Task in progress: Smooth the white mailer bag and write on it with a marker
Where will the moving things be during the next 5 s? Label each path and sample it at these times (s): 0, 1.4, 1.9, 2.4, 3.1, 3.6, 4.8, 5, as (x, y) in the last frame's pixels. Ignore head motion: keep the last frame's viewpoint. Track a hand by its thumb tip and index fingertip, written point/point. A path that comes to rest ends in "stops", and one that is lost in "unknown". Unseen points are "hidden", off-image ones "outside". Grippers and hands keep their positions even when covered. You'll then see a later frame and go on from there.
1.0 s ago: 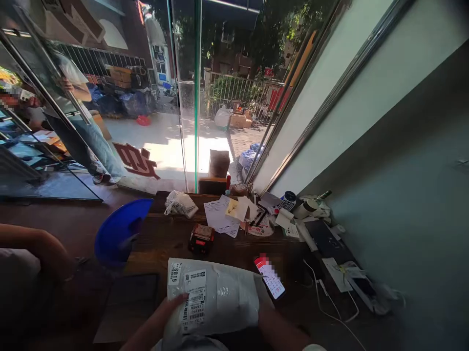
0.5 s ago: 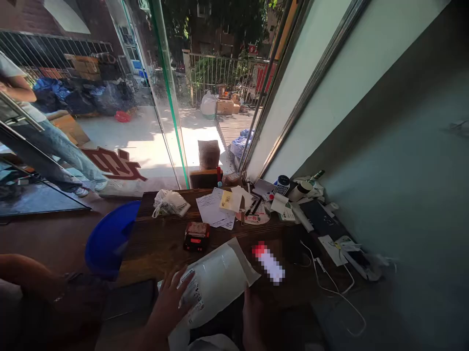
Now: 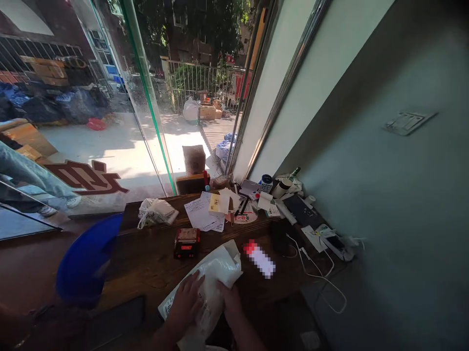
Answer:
white mailer bag: (205, 291) (199, 287) (197, 288) (203, 294) (216, 291) (216, 293) (222, 292) (225, 290)
right hand: (217, 280)/(216, 276) (183, 293)/(182, 271) (193, 263)/(191, 256) (178, 298)/(180, 280) (185, 277)/(189, 267) unknown

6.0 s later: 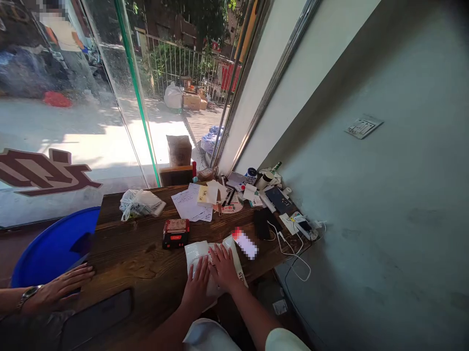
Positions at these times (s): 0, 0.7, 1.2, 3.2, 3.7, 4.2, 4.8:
white mailer bag: (213, 270) (222, 268) (230, 260) (242, 250) (242, 250) (232, 259) (224, 266)
smartphone with red and white screen: (245, 244) (241, 243) (266, 245) (249, 232) stops
black marker: (229, 197) (229, 197) (229, 197) (234, 240) (266, 256) (245, 241) (239, 257)
left hand: (216, 294)/(211, 262) (211, 268)/(207, 260) (213, 267)/(207, 253) (228, 264)/(219, 257) (261, 284)/(261, 269) unknown
right hand: (208, 265)/(207, 249) (244, 257)/(246, 240) (268, 247)/(253, 240) (235, 233)/(230, 234) (264, 261)/(261, 274) (238, 240)/(236, 244) (229, 253)/(231, 259)

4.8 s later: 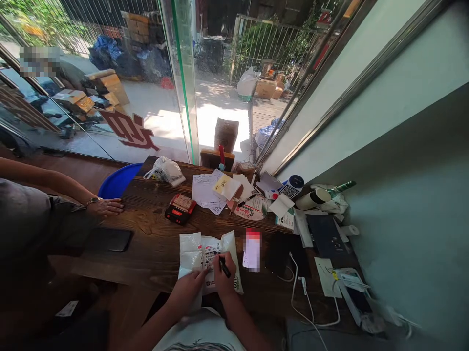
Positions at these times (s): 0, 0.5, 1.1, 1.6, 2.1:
black marker: (224, 266) (232, 264) (234, 263) (236, 265) (220, 277)
left hand: (196, 284)/(207, 270) (196, 283)/(207, 269) (196, 283)/(207, 269) (200, 278)/(208, 270) (202, 276)/(199, 264)
right hand: (216, 255)/(215, 262) (225, 254)/(225, 260) (227, 256)/(229, 263) (229, 256)/(231, 263) (217, 270)/(219, 273)

